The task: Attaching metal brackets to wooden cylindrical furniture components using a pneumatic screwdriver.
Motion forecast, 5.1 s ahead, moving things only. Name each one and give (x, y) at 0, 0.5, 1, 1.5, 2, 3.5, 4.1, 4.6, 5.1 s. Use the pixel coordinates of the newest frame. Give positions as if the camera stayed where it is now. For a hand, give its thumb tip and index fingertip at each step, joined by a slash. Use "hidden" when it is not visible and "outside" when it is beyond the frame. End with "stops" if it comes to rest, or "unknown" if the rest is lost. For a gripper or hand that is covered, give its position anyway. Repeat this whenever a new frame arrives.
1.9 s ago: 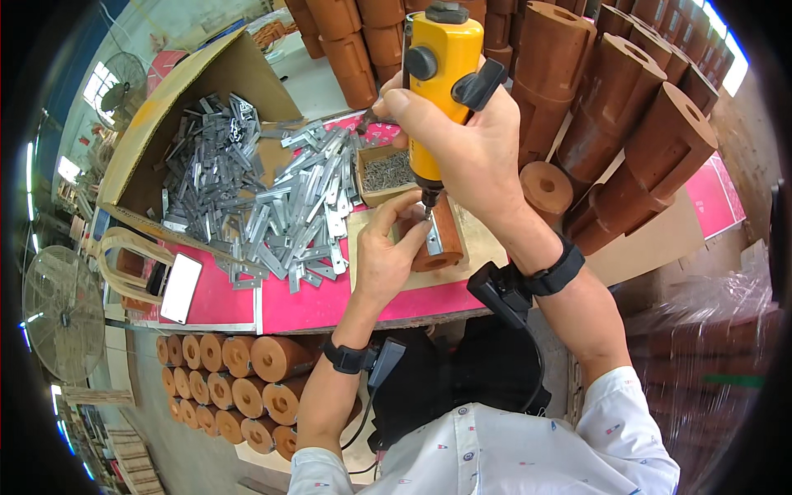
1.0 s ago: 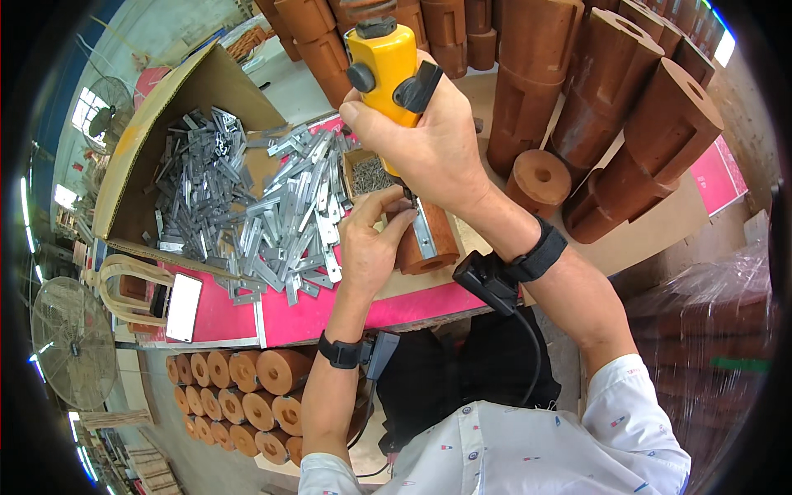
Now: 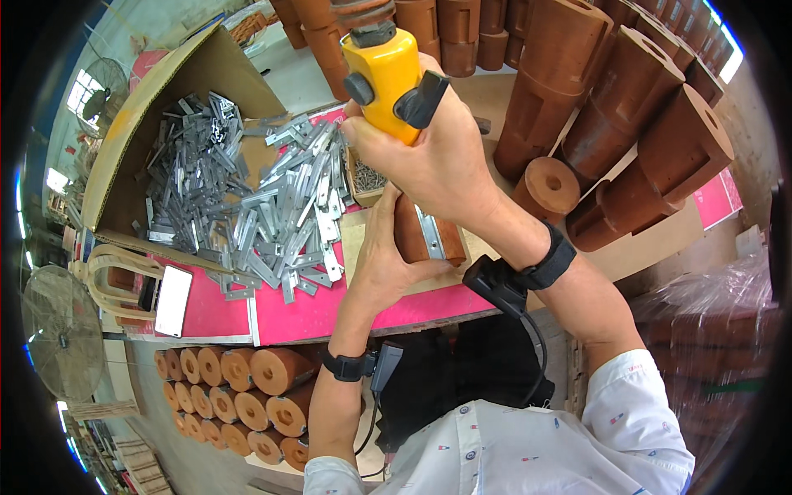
yellow pneumatic screwdriver: (384, 82) (387, 81) (403, 88) (403, 104) (400, 114) (491, 68) (487, 64) (480, 65) (459, 69)
left hand: (450, 269)/(398, 180) (450, 272)/(392, 181) (448, 272)/(390, 181) (443, 270)/(387, 189) (438, 274)/(396, 201) (329, 236)/(322, 225) (396, 181)/(397, 172) (386, 160)/(385, 155) (405, 250)/(403, 243)
right hand: (349, 135)/(373, 65) (351, 136)/(371, 64) (365, 134)/(387, 70) (366, 146)/(384, 76) (361, 161)/(372, 89) (433, 91)/(447, 57) (436, 88)/(446, 46) (426, 90)/(436, 55) (402, 103)/(406, 67)

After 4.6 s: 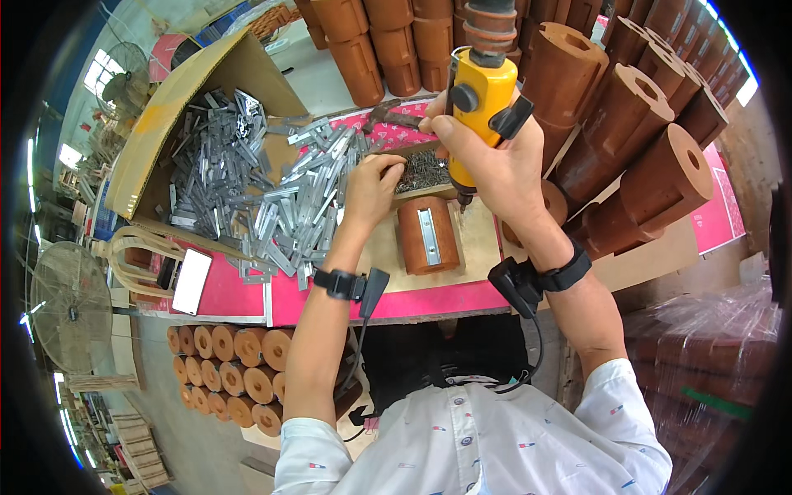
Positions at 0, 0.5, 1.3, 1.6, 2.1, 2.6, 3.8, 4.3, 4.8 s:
yellow pneumatic screwdriver: (480, 105) (458, 116) (454, 130) (459, 130) (455, 131) (446, 137) (429, 140) (427, 144) (421, 152)
small metal screw: hidden (415, 252) (431, 241) (433, 240) (434, 244) (432, 242) hidden hidden hidden
left hand: (400, 168)/(400, 163) (409, 250)/(409, 244) (427, 251)/(427, 231) (429, 251)/(429, 229) (430, 253)/(428, 228) (430, 253)/(426, 227) (424, 253)/(420, 237) (424, 252)/(422, 238) (441, 266)/(422, 217)
right hand: (433, 126)/(445, 93) (410, 143)/(416, 110) (397, 167)/(409, 127) (401, 169)/(414, 127) (397, 170)/(411, 126) (391, 176)/(404, 121) (386, 182)/(400, 119) (388, 186)/(401, 123) (380, 197)/(397, 129)

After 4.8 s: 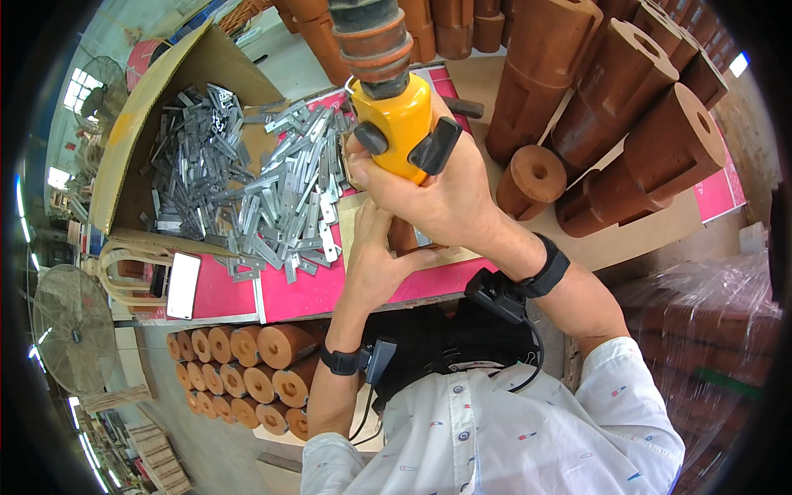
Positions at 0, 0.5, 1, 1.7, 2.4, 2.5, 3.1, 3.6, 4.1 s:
yellow pneumatic screwdriver: (395, 124) (407, 131) (403, 134) (510, 127) (478, 122) stops
brown wooden cylinder: (413, 234) (409, 231) (411, 232) (408, 201) (412, 219) (408, 220) (417, 224) stops
left hand: (433, 247)/(408, 196) (442, 255)/(405, 186) (439, 255)/(402, 186) (439, 244)/(431, 199) (419, 262)/(401, 181) (420, 263)/(403, 182) (317, 222)/(309, 204) (418, 236)/(405, 207) (428, 268)/(417, 210)
right hand: (352, 179)/(366, 101) (359, 183)/(378, 102) (362, 182)/(373, 107) (457, 154)/(470, 96) (432, 148)/(440, 93) (432, 149)/(439, 92) (433, 165)/(443, 105) stops

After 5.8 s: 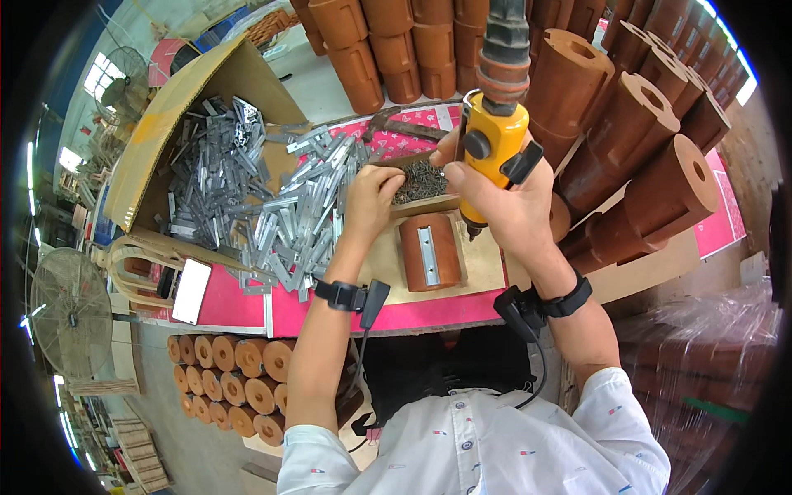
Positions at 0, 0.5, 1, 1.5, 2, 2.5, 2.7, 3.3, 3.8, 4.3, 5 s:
yellow pneumatic screwdriver: (491, 146) (473, 139) (448, 125) (435, 131) (408, 129) (408, 135) (406, 138) (405, 150) (413, 155) (423, 155) (420, 152)
brown wooden cylinder: (429, 252) (429, 252) (429, 252) (429, 252) (429, 252) (429, 252) (429, 252) (432, 260) (430, 255) (435, 269) (435, 269)
small metal screw: hidden (408, 243) (423, 243) (431, 245) hidden hidden hidden hidden hidden hidden hidden
left hand: (402, 181)/(401, 178) (403, 244)/(406, 235) (421, 251)/(419, 228) (428, 251)/(422, 221) (422, 242)/(418, 223) (422, 242)/(417, 225) (421, 242)/(416, 225) (446, 285)/(420, 221) (451, 291)/(413, 216) (429, 268)/(405, 208) (427, 182)/(425, 155)
right hand: (446, 169)/(457, 124) (424, 170)/(434, 123) (392, 158)/(408, 116) (384, 167)/(395, 123) (368, 173)/(389, 106) (369, 177)/(391, 114) (368, 178)/(389, 116) (367, 191)/(386, 123) (373, 195)/(392, 129) (382, 193)/(397, 131) (381, 192)/(400, 125)

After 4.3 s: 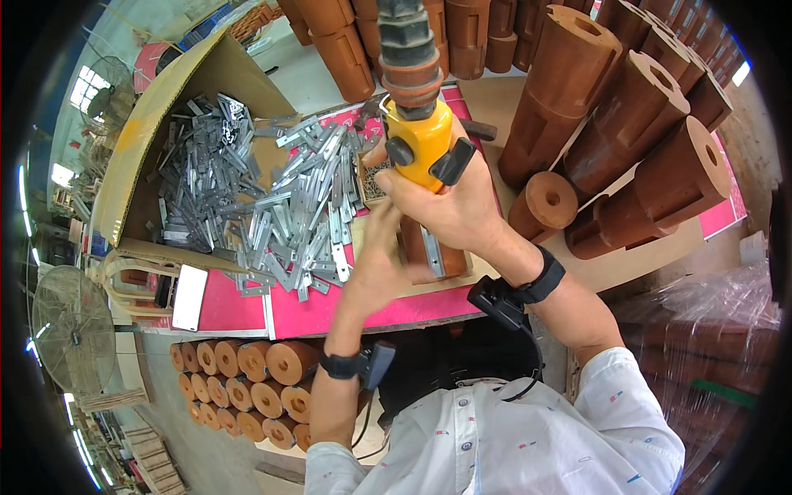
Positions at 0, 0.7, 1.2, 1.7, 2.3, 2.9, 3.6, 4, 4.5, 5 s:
yellow pneumatic screwdriver: (418, 141) (414, 139) (417, 136) (445, 125) (449, 156) (420, 146) (416, 156) (404, 163) (400, 167) (401, 170)
brown wooden cylinder: (434, 249) (434, 249) (434, 249) (434, 249) (434, 249) (434, 249) (434, 249) (434, 249) (434, 249) (419, 272)
small metal screw: hidden hidden hidden (407, 252) (432, 260) hidden hidden hidden hidden hidden
left hand: (430, 259)/(400, 198) (422, 170)/(418, 141) (383, 176)/(379, 161) (408, 254)/(380, 214) (428, 264)/(411, 221) (423, 259)/(411, 224) (423, 261)/(411, 237) (422, 263)/(412, 242) (427, 268)/(412, 244) (453, 282)/(427, 220)
right hand: (375, 186)/(387, 117) (375, 185)/(390, 111) (378, 180)/(390, 116) (386, 173)/(397, 118) (387, 209)/(396, 136) (371, 204)/(386, 116) (376, 210)/(388, 135) (367, 217)/(380, 151) (366, 215)/(381, 145) (366, 221)/(382, 132)

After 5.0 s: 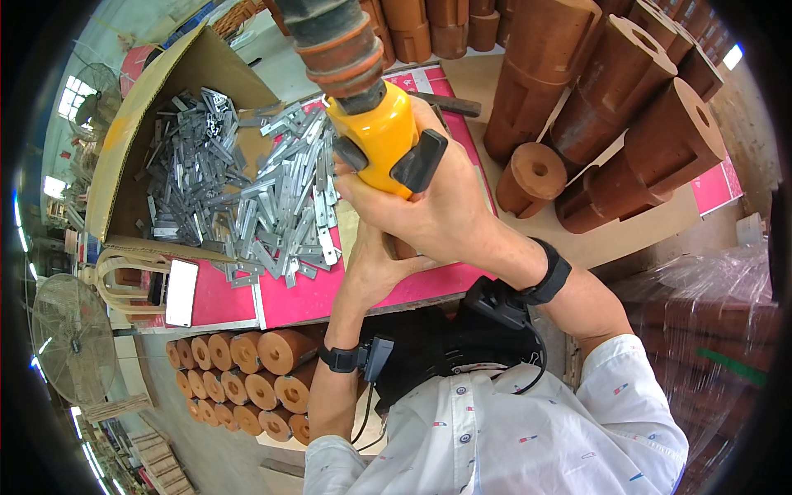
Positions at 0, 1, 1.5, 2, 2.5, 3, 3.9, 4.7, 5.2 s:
yellow pneumatic screwdriver: (376, 139) (393, 154) (475, 117) (492, 139) (530, 155) (508, 139) (526, 114) (530, 101) (483, 170)
brown wooden cylinder: (403, 247) (400, 246) (415, 227) (421, 222) (414, 224) (300, 385) (301, 445) (261, 398) hidden
flat metal bracket: (421, 238) (421, 238) (421, 238) (430, 222) (374, 282) (278, 416) (285, 451) hidden hidden
left hand: (442, 260)/(414, 198) (445, 257)/(409, 191) (412, 275)/(389, 188) (428, 257)/(435, 186) (436, 260)/(392, 186) (307, 427)/(262, 367) (297, 465)/(292, 451) (251, 402)/(262, 401) (248, 441)/(249, 436)
right hand: (343, 192)/(355, 102) (351, 202)/(365, 114) (425, 174)/(436, 85) (457, 184)/(469, 103) (495, 170)/(494, 113) (482, 152)/(475, 105) (505, 102)/(501, 65) (507, 85)/(500, 71) (444, 168)/(449, 165)

